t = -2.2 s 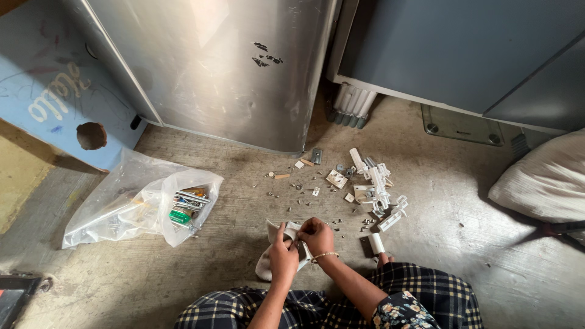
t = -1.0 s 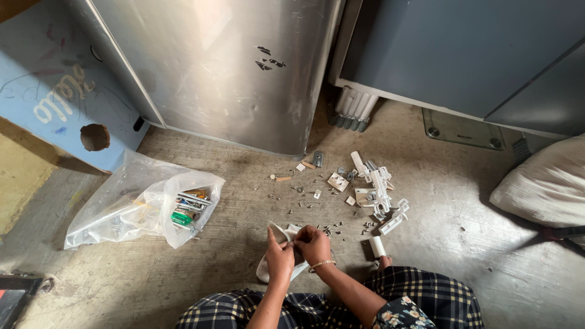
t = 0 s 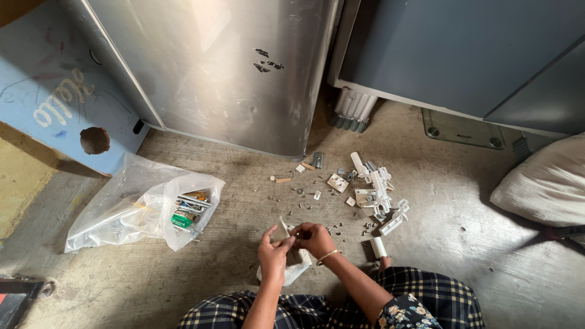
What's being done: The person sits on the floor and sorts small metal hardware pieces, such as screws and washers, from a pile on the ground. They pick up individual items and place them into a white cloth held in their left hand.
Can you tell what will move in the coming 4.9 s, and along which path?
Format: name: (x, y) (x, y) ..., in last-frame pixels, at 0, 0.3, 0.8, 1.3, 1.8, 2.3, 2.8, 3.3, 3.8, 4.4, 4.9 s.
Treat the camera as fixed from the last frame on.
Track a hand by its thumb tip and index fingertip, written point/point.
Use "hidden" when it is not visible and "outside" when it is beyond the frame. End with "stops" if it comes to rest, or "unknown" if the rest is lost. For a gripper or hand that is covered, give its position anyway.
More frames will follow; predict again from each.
white cloth: (287, 258) (290, 258) (289, 261) (287, 256) (291, 255) (290, 254) (267, 239) (285, 260) (287, 263) (288, 253) (289, 254)
small metal screw: hidden hidden hidden hidden hidden hidden hidden hidden (314, 228) (294, 240) (293, 233)
left hand: (292, 238)/(276, 225) (289, 234)/(276, 231) (288, 233)/(284, 234) (293, 249)/(283, 237) (298, 252)/(292, 243) (286, 237)/(285, 239) (270, 232)/(272, 228) (289, 242)/(286, 237) (290, 242)/(287, 238) (290, 236)/(298, 235) (286, 236)/(288, 234)
right hand: (294, 243)/(292, 234) (294, 240)/(290, 234) (292, 240)/(294, 242) (284, 212)/(288, 209) (292, 197)/(287, 189) (337, 209)/(333, 207) (333, 223)/(328, 223) (321, 223)/(317, 224) (318, 231)/(316, 227) (300, 241)/(301, 232) (297, 236)/(302, 225)

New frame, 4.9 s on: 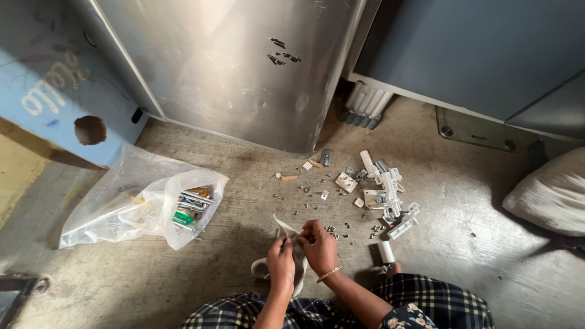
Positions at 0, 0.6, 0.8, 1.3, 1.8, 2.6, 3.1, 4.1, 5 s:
white cloth: (292, 257) (291, 256) (290, 260) (289, 258) (287, 263) (281, 269) (283, 262) (282, 265) (290, 268)
long white plastic bracket: (390, 194) (390, 194) (390, 194) (390, 194) (390, 194) (390, 194) (390, 194) (384, 199) (385, 209)
small metal screw: (296, 236) (291, 238) (287, 238) (289, 237) (287, 238) (285, 242) hidden hidden hidden
left hand: (288, 238)/(290, 235) (286, 238)/(291, 235) (282, 239)/(288, 233) (285, 239)/(279, 236) (282, 235)/(274, 240) (282, 240)/(280, 235) (277, 241)/(280, 233) (274, 246)/(275, 239) (291, 246)/(293, 240)
right hand: (300, 239)/(306, 228) (294, 240)/(298, 232) (293, 242)/(293, 233) (293, 245)/(294, 236) (289, 245)/(288, 238) (292, 253)/(286, 241) (305, 232)/(304, 228) (381, 219)/(383, 220) (335, 232)/(336, 227)

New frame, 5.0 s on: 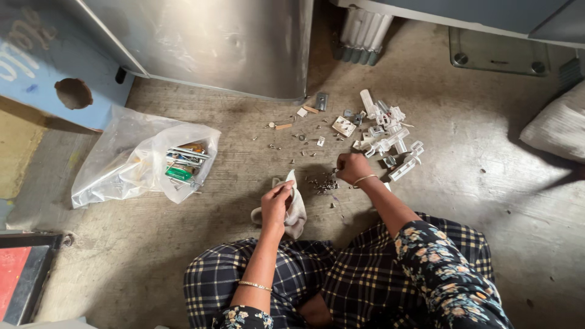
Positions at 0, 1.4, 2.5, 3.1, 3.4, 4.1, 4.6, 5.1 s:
small metal screw: (335, 171) (305, 185) (294, 190) (294, 188) (294, 188) (298, 183) stops
left hand: (289, 188)/(292, 182) (298, 190)/(295, 181) (291, 189)/(277, 192) (290, 187)/(281, 187) (289, 186)/(281, 184) (291, 188)/(285, 182) stops
right hand: (338, 172)/(339, 168) (309, 188)/(311, 179) (296, 191)/(298, 192) (298, 194)/(298, 189) (298, 193)/(299, 188) (301, 186)/(304, 183) stops

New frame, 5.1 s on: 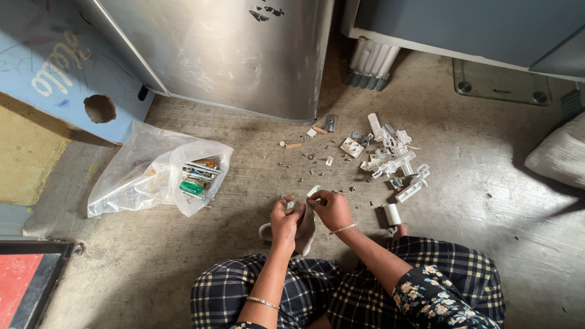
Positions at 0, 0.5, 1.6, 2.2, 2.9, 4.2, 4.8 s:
left hand: (302, 206)/(294, 198) (301, 207)/(307, 204) (311, 208)/(306, 205) (312, 210)/(307, 203) (312, 207)/(308, 202) (304, 204)/(302, 195) (307, 205)/(301, 194)
right hand: (310, 203)/(313, 199) (325, 189)/(324, 189) (318, 197)/(316, 198) (324, 195)/(320, 195) (324, 195)/(322, 194) (312, 201)/(311, 199) (312, 206)/(311, 204)

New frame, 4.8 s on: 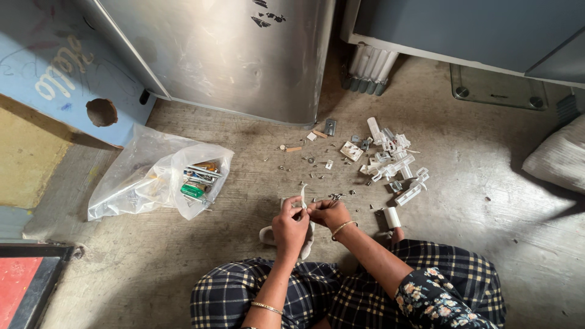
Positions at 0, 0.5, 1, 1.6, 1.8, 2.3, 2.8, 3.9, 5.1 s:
small metal screw: (307, 209) (308, 208) (307, 210) (350, 169) (358, 175) hidden hidden hidden hidden
left hand: (306, 209)/(301, 198) (307, 210)/(301, 200) (306, 210)/(300, 200) (297, 207)/(301, 199) (300, 206)/(300, 199) (298, 207)/(304, 201) (299, 208)/(304, 201) (313, 221)/(315, 213) (312, 231)/(297, 211)
right hand: (311, 210)/(310, 208) (312, 208)/(312, 206) (312, 210)/(310, 208) (353, 170)/(352, 167) (363, 171)/(361, 169) (339, 198)/(345, 197) (341, 199)/(344, 197) (345, 199)/(345, 199) (319, 232)/(324, 224)

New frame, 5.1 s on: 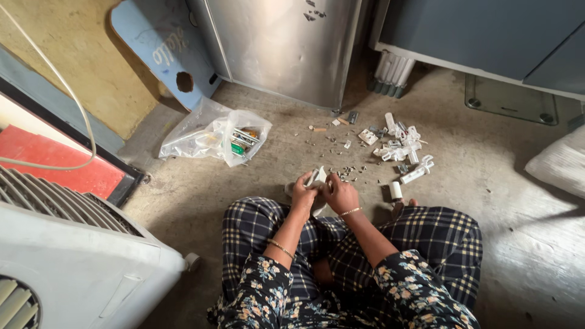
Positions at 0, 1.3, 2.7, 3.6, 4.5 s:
left hand: (320, 187)/(311, 173) (319, 187)/(314, 174) (319, 186)/(317, 176) (304, 181)/(299, 178) (309, 183)/(297, 174)
right hand: (324, 185)/(330, 180) (324, 183)/(326, 179) (327, 186)/(327, 184) (346, 172)/(342, 173) (345, 171)/(346, 169)

